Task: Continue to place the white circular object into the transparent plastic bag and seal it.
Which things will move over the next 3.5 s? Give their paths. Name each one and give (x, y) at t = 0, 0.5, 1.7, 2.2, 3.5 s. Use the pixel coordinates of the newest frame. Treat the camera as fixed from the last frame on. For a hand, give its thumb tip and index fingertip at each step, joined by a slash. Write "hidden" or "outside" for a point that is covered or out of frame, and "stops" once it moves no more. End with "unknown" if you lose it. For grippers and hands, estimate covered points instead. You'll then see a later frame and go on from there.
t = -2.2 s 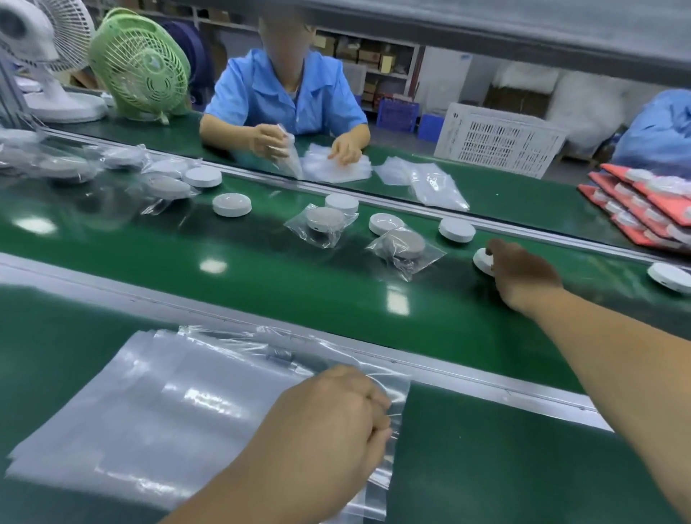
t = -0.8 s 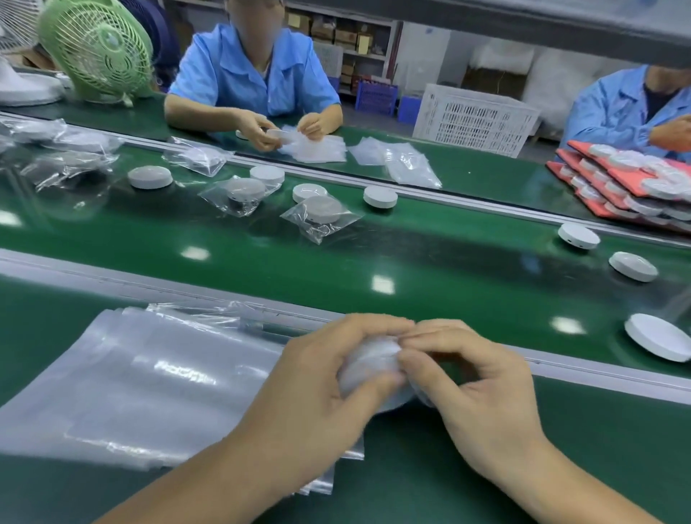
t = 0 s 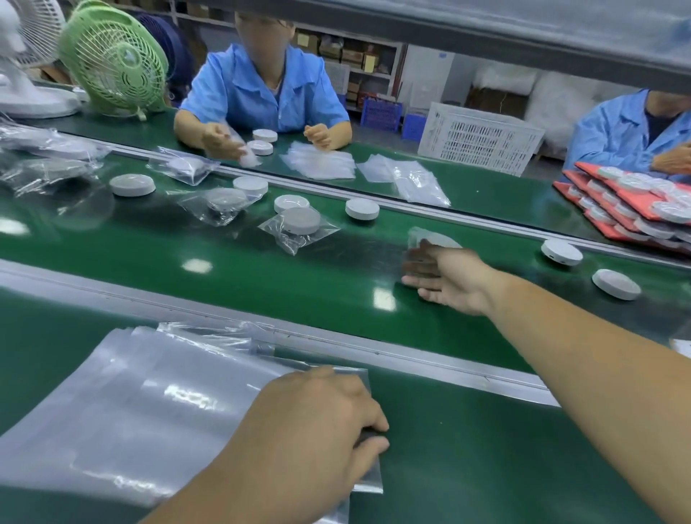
white round disc: (434, 244) (189, 197) stops
white round disc: (682, 348) (682, 348) (426, 429) (395, 413) (297, 215)
white round disc: hidden (670, 369) hidden (481, 453) (435, 429)
clear plastic bag: (432, 242) (188, 201) stops
clear plastic bag: (362, 432) (373, 429) (372, 430) (388, 405) (293, 214)
left hand: (403, 428)/(407, 394) (401, 444)/(398, 436) (395, 396)/(402, 397) (406, 357)/(404, 353) (446, 459)/(441, 392)
right hand: (416, 247)/(404, 256) (426, 367)/(423, 347) (452, 410)/(436, 387) (416, 446)/(410, 356) (438, 421)/(433, 416)

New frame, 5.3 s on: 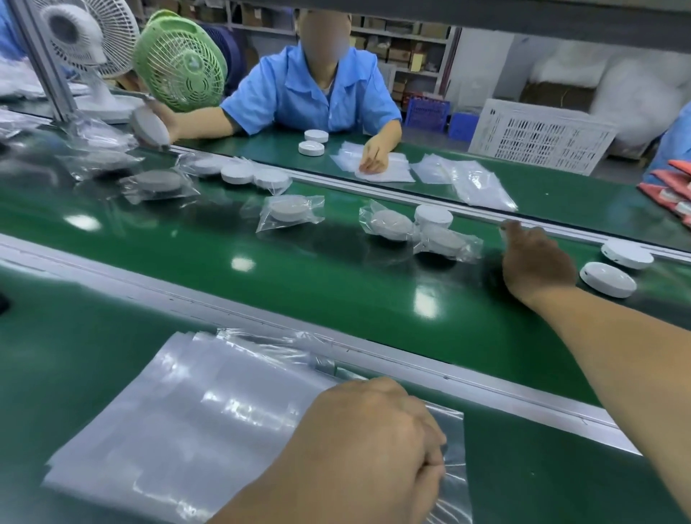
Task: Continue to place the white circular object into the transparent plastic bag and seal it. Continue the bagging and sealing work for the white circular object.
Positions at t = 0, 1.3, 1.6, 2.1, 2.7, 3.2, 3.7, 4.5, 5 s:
white round disc: hidden (664, 483) (501, 249) (500, 231) stops
white round disc: outside outside outside (661, 394) outside (577, 337) (598, 278) stops
clear plastic bag: (445, 459) hidden (504, 251) (502, 235) stops
clear plastic bag: hidden outside (478, 471) (486, 479) outside (544, 322) (593, 282) stops
clear plastic bag: hidden hidden hidden hidden hidden outside (463, 506) (497, 502) outside
left hand: (450, 444)/(455, 441) (490, 419)/(461, 392) outside/(562, 521) (522, 495)/(528, 459) outside/(564, 434) (497, 454)/(471, 424) (482, 486)/(483, 468) (464, 402)/(479, 419) (531, 456)/(526, 425)
right hand: (517, 247)/(509, 231) (496, 319)/(498, 359) (479, 270)/(470, 266) (630, 397)/(630, 355) (558, 502)/(567, 446) (516, 289)/(521, 288) (562, 290)/(567, 288) (526, 467)/(531, 436) (551, 502)/(574, 457)

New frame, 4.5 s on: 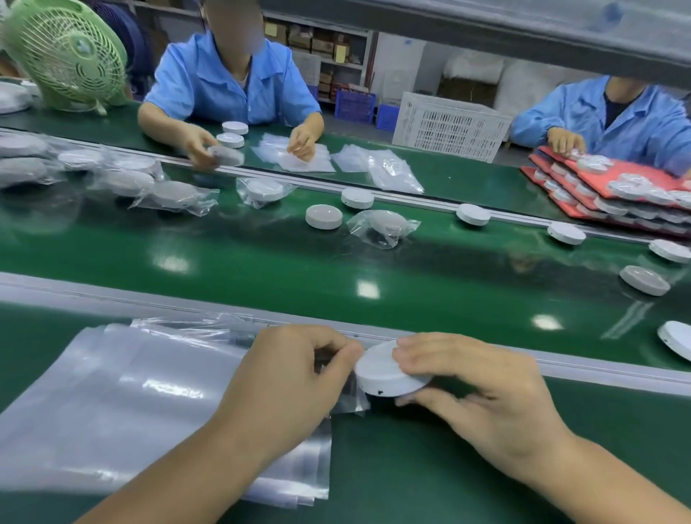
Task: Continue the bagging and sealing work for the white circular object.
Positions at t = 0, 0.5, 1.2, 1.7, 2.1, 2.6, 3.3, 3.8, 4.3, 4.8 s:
white round disc: (391, 370) (415, 362) hidden (383, 218) (366, 218) stops
white round disc: (678, 339) (678, 339) (678, 339) (678, 339) (678, 339) (564, 314) (399, 367) (381, 246) (381, 220) (381, 220)
white round disc: (645, 281) (645, 281) (645, 281) (645, 281) (645, 281) (645, 281) (645, 281) (645, 281) (473, 249) (461, 249)
clear plastic bag: (345, 389) (369, 389) (382, 310) (382, 221) (368, 223) stops
clear plastic bag: hidden hidden hidden (348, 412) (348, 405) (374, 406) (405, 372) (378, 247) (383, 223) (383, 223)
clear plastic bag: hidden hidden hidden hidden hidden hidden hidden (343, 419) (369, 411) (362, 389)
left hand: (357, 345)/(368, 356) (395, 369)/(396, 350) (408, 383)/(366, 278) (370, 467)/(380, 426) (369, 431)/(370, 391) (383, 432)/(393, 409) (411, 385)/(405, 338) (381, 365)/(362, 343) (393, 416)/(398, 410) (375, 364)/(375, 369)
right hand: (400, 383)/(403, 360) (406, 397)/(421, 363) (385, 290)/(389, 291) (406, 245)/(394, 245) (454, 266)/(467, 256) (550, 326)/(545, 307) (411, 371)/(406, 362) (396, 232)/(391, 227) (470, 257)/(472, 248) (449, 259)/(465, 242)

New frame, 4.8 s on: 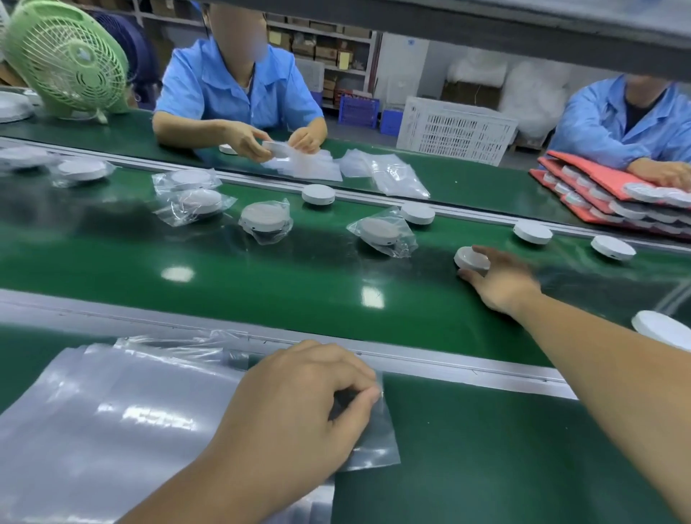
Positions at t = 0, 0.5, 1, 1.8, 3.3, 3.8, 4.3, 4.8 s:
white round disc: (472, 259) (386, 337) (371, 397) (283, 210) stops
white round disc: (663, 330) (663, 330) (663, 330) (663, 330) (376, 421) (391, 248) (385, 222) (385, 222)
clear plastic bag: (365, 427) (341, 387) (354, 382) (276, 211) stops
clear plastic bag: hidden hidden hidden (346, 448) (394, 410) (384, 247) (385, 223) (385, 223)
clear plastic bag: hidden hidden hidden hidden hidden (350, 457) (389, 466) (383, 463)
left hand: (380, 393)/(380, 397) (344, 346)/(353, 347) (385, 351)/(379, 326) (376, 447)/(383, 412) (423, 381)/(409, 331) (393, 458)/(371, 397) (399, 430)/(397, 428) (419, 463)/(412, 416)
right hand: (458, 268)/(475, 249) (414, 325)/(394, 308) (378, 367)/(370, 348) (429, 247)/(424, 258) (443, 392)/(408, 365) (429, 231)/(412, 229) (528, 288)/(558, 282) (514, 326)/(508, 319)

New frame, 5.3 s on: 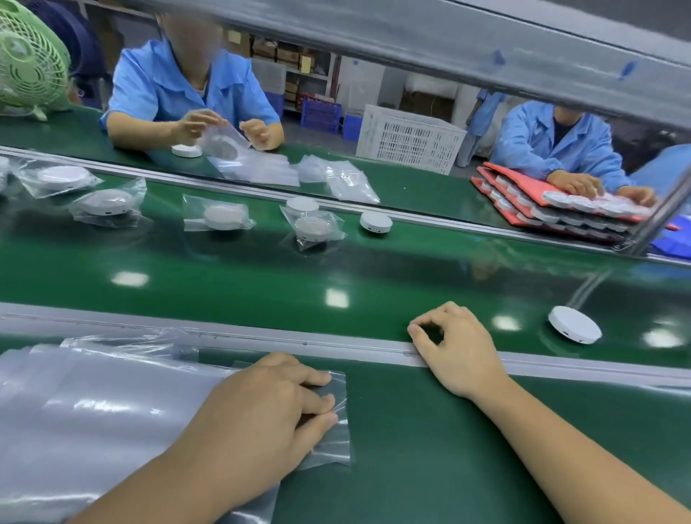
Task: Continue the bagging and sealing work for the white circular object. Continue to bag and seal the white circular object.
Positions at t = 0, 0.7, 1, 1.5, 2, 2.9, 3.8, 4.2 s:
white round disc: (574, 324) (574, 324) (551, 327) (373, 386) (349, 407) (351, 371) (340, 249) (324, 228)
clear plastic bag: (324, 419) (329, 418) (328, 419) (323, 418) (307, 391) (345, 400) (338, 258) (339, 226)
clear plastic bag: hidden hidden hidden hidden hidden hidden (281, 423) (283, 405)
left hand: (345, 413)/(355, 398) (342, 413)/(352, 409) (338, 413)/(347, 408) (324, 387)/(336, 389) (364, 432)/(379, 363) (380, 430)/(348, 342) (319, 356)/(299, 337) (314, 371)/(319, 356)
right hand: (413, 327)/(410, 331) (471, 311)/(483, 285) (582, 346)/(548, 320) (405, 383)/(384, 375) (370, 401)/(363, 380) (380, 395)/(379, 393) (348, 253)/(349, 256) (346, 248)/(343, 232)

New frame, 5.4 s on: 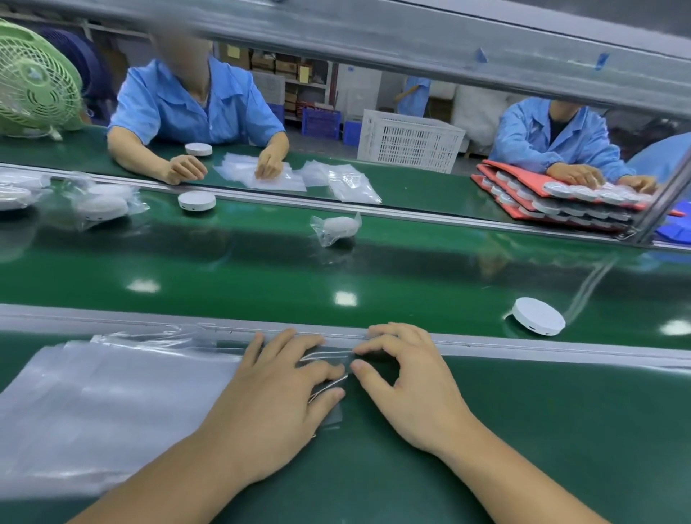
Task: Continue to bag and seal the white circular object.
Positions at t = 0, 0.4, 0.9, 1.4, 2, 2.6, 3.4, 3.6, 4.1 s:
white round disc: (538, 316) (538, 316) (412, 346) (333, 413) (360, 232) (335, 229) stops
clear plastic bag: (327, 384) (315, 406) (307, 402) (328, 413) (354, 226) (335, 230) stops
clear plastic bag: hidden hidden hidden hidden (308, 402) (315, 380) (323, 390) stops
left hand: (342, 384)/(344, 358) (339, 392)/(348, 377) (310, 370)/(319, 368) (366, 405)/(373, 353) (336, 422)/(331, 398) (325, 403)/(325, 406) (330, 403)/(325, 409) (331, 407)/(324, 411) (329, 408)/(326, 401)
right hand: (356, 363)/(354, 353) (476, 311)/(495, 281) (431, 359)/(407, 337) (368, 405)/(371, 378) (393, 227)/(387, 227) (394, 296)/(389, 280) (416, 316)/(415, 314) stops

